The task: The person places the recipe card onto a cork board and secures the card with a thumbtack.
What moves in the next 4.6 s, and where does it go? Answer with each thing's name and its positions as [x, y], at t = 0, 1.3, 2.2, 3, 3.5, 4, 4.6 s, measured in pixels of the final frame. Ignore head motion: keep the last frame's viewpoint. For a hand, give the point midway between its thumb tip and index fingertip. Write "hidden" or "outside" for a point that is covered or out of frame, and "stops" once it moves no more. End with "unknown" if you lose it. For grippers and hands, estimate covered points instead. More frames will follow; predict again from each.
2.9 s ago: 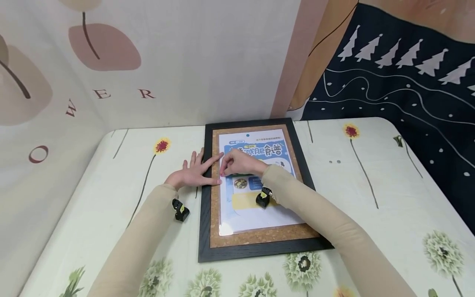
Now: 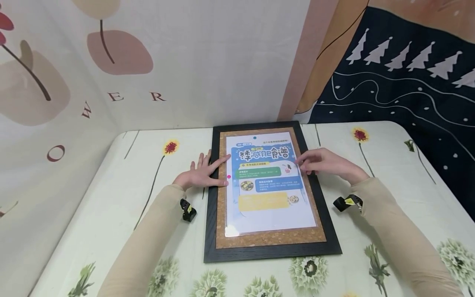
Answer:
teal thumbtack: [347, 165] [347, 165] [347, 165] [346, 165] [337, 166] [331, 162] [325, 159]
right hand: [292, 165] [333, 163] [342, 163] [340, 162] [333, 161] [327, 162] [321, 158]

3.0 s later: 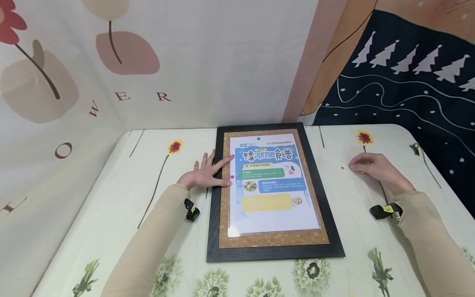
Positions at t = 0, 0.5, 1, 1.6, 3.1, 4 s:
teal thumbtack: [350, 167] [341, 167] [335, 163] [329, 161] [307, 162] [298, 165]
right hand: [344, 164] [337, 163] [331, 164] [325, 160] [302, 162] [294, 166]

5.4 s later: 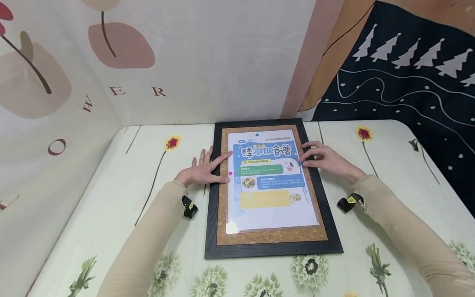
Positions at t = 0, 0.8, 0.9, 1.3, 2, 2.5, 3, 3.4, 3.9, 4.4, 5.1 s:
right hand: [295, 163] [294, 163] [294, 163] [294, 162] [294, 163] [294, 163] [294, 163] [295, 163] [302, 161] [309, 160] [325, 157]

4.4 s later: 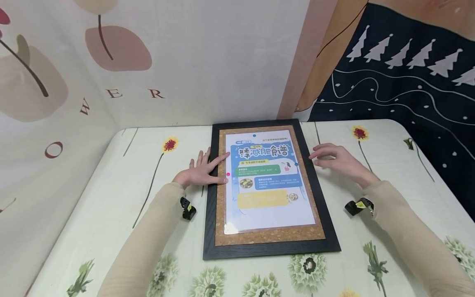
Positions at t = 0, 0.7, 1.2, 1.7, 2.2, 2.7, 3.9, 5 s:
white thumbtack: hidden hidden [338, 164] [338, 164] [337, 163] [334, 159] [324, 160] [312, 158]
right hand: [306, 159] [321, 157] [330, 160] [333, 161] [331, 163] [330, 157] [317, 159] [305, 159]

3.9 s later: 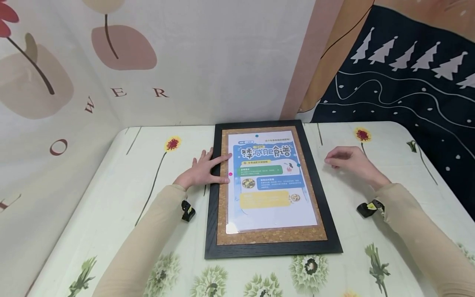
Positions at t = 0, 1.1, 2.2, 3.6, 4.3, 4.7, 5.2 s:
white thumbtack: [327, 161] [315, 159] [302, 166] [286, 184] [280, 198] [279, 204] [277, 211]
right hand: [320, 160] [308, 160] [294, 166] [278, 186] [272, 201] [271, 205] [269, 212]

